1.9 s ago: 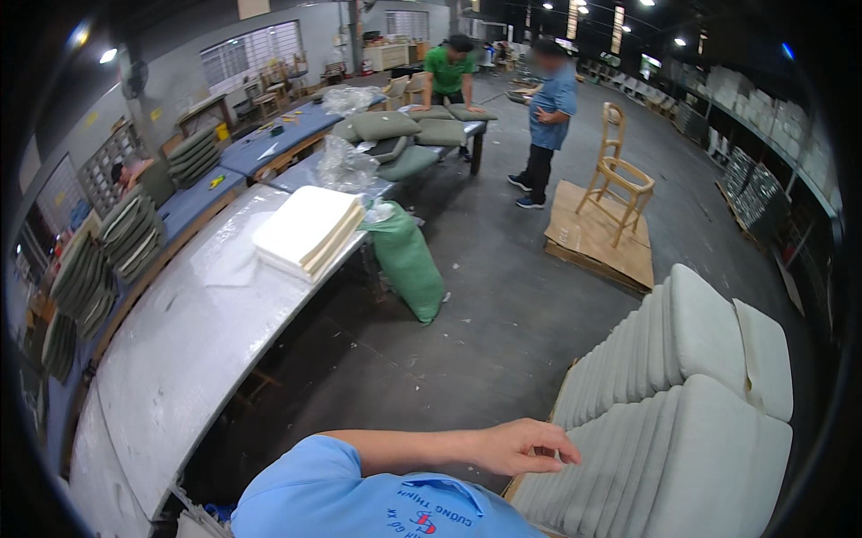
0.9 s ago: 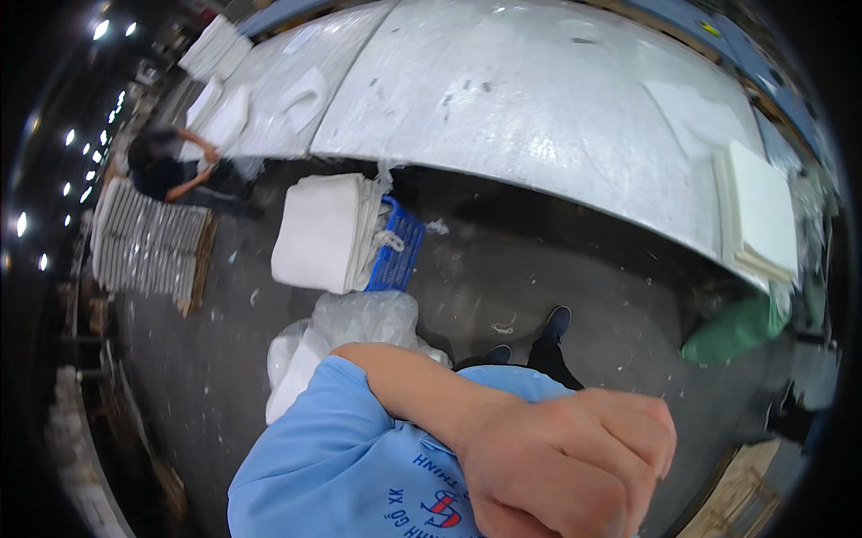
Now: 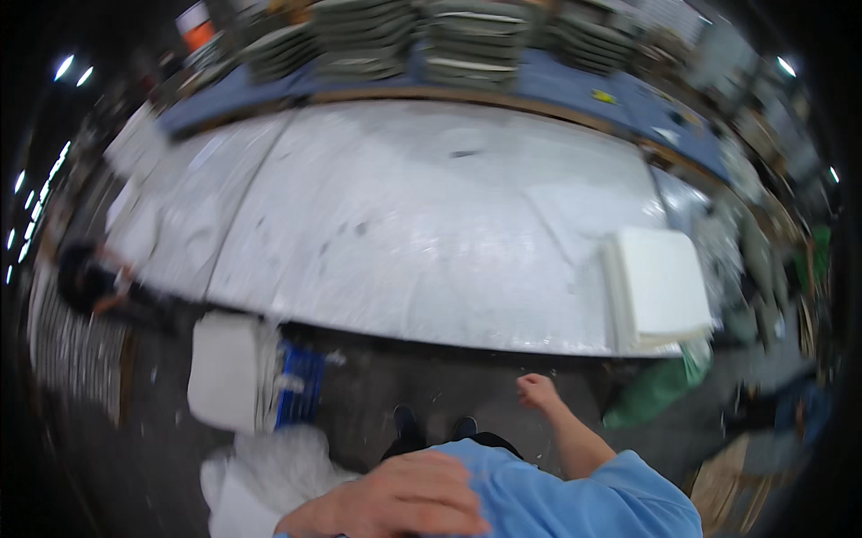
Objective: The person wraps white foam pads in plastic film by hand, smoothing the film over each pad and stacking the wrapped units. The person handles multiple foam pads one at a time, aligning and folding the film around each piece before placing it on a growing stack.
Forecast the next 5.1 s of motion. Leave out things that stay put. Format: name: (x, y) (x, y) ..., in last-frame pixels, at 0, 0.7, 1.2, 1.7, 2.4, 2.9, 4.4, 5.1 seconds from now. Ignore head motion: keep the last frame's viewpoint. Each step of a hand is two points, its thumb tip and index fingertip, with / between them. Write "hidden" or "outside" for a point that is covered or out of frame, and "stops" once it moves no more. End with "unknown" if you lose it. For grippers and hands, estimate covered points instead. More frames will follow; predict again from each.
white foam pad: (663, 281) (663, 281) (659, 287) (650, 293) (668, 282) (588, 273) (458, 271) (455, 269)
left hand: outside/(481, 524) (534, 365)/(535, 362) (630, 304)/(608, 307) (628, 305)/(615, 315) (618, 293)/(611, 304) (526, 231)/(528, 238) (389, 295)/(377, 297) (381, 293)/(371, 282)
right hand: (516, 378)/(515, 382) (547, 460)/(541, 474) (705, 299)/(701, 307) (691, 297)/(689, 315) (718, 279)/(722, 284) (644, 316)/(641, 323) (510, 337)/(517, 338) (517, 340)/(516, 343)

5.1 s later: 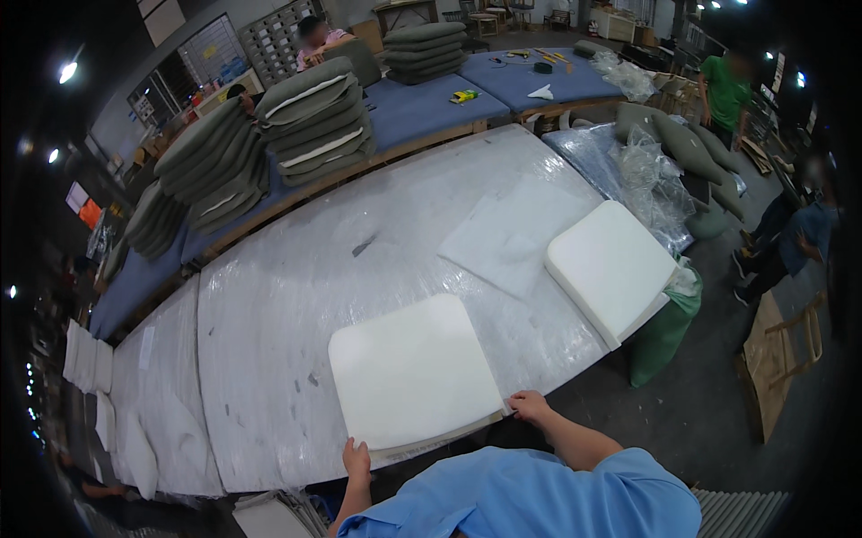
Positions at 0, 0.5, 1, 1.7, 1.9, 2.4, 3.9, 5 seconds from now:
small translucent white wrapping patch: hidden hidden (520, 243) (481, 321) (460, 344) (381, 361) (356, 352) (362, 329)
left hand: (363, 436)/(349, 428) (404, 436)/(389, 435) (459, 448)/(454, 450) (462, 321)/(457, 311) (440, 350)/(443, 348) (359, 369)/(382, 369) (336, 358)/(332, 358) (372, 347)/(355, 333)
right hand: (506, 400)/(508, 400) (529, 284)/(529, 288) (520, 249)/(523, 242) (495, 309)/(486, 310) (479, 323)/(470, 324) (410, 358)/(396, 356) (371, 338)/(377, 338) (370, 301)/(372, 304)

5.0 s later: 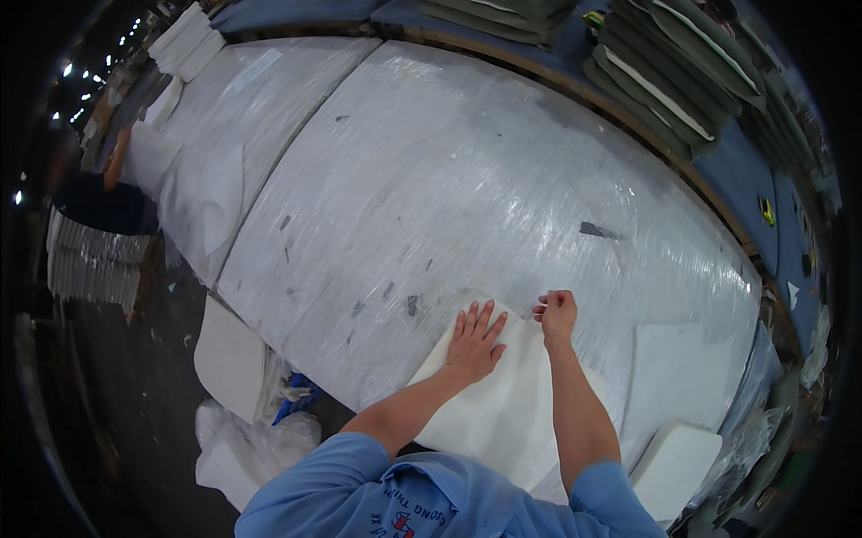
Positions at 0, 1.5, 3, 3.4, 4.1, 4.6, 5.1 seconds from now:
large translucent white wrapping sheet: (677, 377) (677, 377) (677, 377) (669, 373) (654, 367) (663, 354) (663, 354)
small translucent white wrapping patch: (512, 309) (452, 311) hidden hidden hidden hidden hidden
left hand: (503, 344)/(504, 311) (442, 306)/(441, 308) (476, 365)/(474, 331) (484, 449)/(482, 425) (539, 457)/(540, 438) (554, 444)/(555, 430) (594, 480)/(598, 481)
right hand: (548, 290)/(546, 294) (468, 303)/(464, 307) (556, 467)/(553, 470) (621, 417)/(619, 420) (581, 403)/(578, 408) (590, 486)/(584, 481) (588, 493)/(599, 472)

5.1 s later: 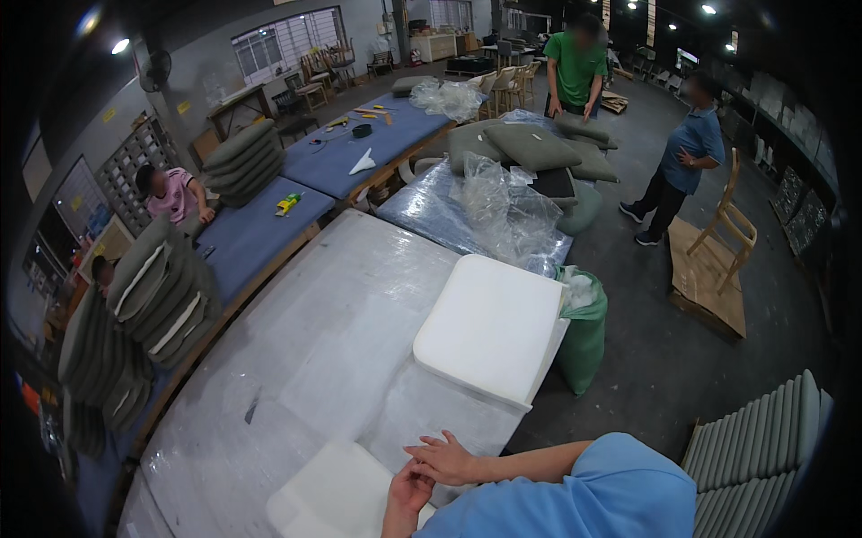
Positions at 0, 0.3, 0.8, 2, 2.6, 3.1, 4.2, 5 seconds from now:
large translucent white wrapping sheet: (357, 360) (357, 360) (357, 360) (359, 382) stops
left hand: (411, 459)/(422, 450) (418, 438)/(417, 429) (369, 369)/(366, 368) (382, 331)/(365, 321) (382, 333)/(366, 326) (381, 331)/(366, 323) (380, 332)/(364, 326) (409, 330)/(405, 315)
right hand: (415, 469)/(408, 451) (419, 440)/(407, 418) (465, 365)/(462, 352) (370, 313)/(362, 307) (376, 323)/(377, 325) (385, 315)/(378, 312) (391, 310)/(394, 302) (380, 319)/(380, 320)

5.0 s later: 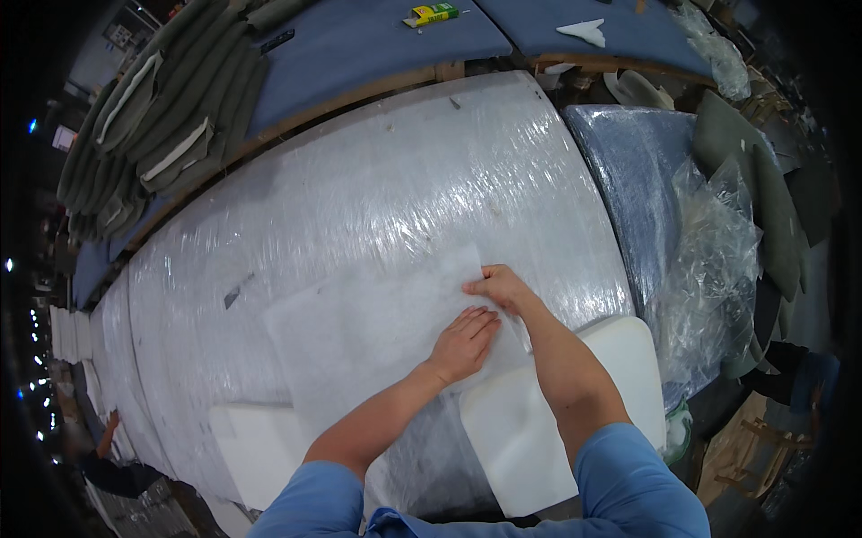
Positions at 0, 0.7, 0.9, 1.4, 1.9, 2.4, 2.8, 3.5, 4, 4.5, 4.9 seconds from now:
large translucent white wrapping sheet: (384, 336) (383, 335) (383, 334) (371, 332) (371, 332) (371, 332) (371, 332) (371, 332) (371, 332) (353, 335) (326, 329)
small translucent white wrapping patch: (459, 266) (506, 212) (535, 207) (529, 393) (422, 507) outside outside outside outside (274, 511) (252, 495)
left hand: (487, 343)/(499, 318) (492, 341)/(506, 313) (492, 340)/(504, 310) (491, 339)/(493, 319) (411, 507)/(419, 489) outside outside outside outside/(317, 535) (268, 509)/(269, 504) (244, 489)/(245, 484)
right hand: (463, 287)/(462, 282) (515, 205)/(516, 199) (528, 222)/(528, 214) (527, 421)/(530, 402) (456, 532)/(459, 511) outside outside outside (362, 530)/outside (343, 385)/(350, 402) (292, 309)/(297, 322)

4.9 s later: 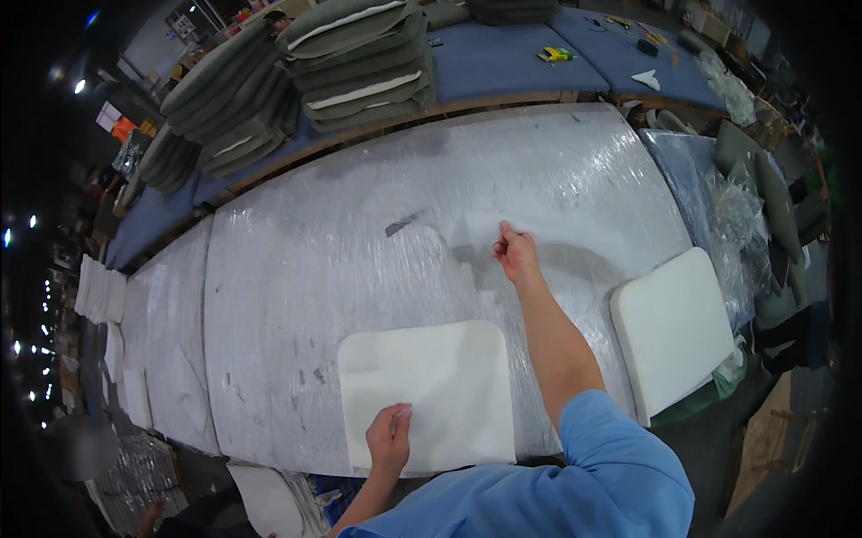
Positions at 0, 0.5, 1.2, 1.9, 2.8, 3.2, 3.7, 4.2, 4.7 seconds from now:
small translucent white wrapping patch: (415, 420) (478, 301) (491, 334) (483, 335) hidden hidden (489, 323) (477, 317) (497, 324)
left hand: (406, 413)/(405, 407) (477, 315)/(483, 307) (480, 339)/(473, 321) (487, 360)/(472, 322) (500, 349)/(499, 319) (499, 353)/(482, 320) stops
right hand: (502, 218)/(503, 231) (541, 367)/(545, 366) (507, 330)/(511, 331) (489, 343)/(488, 336) (472, 340)/(471, 321) (479, 329)/(480, 314) (493, 303)/(489, 303) (480, 306)/(476, 294) (500, 303)/(489, 303)

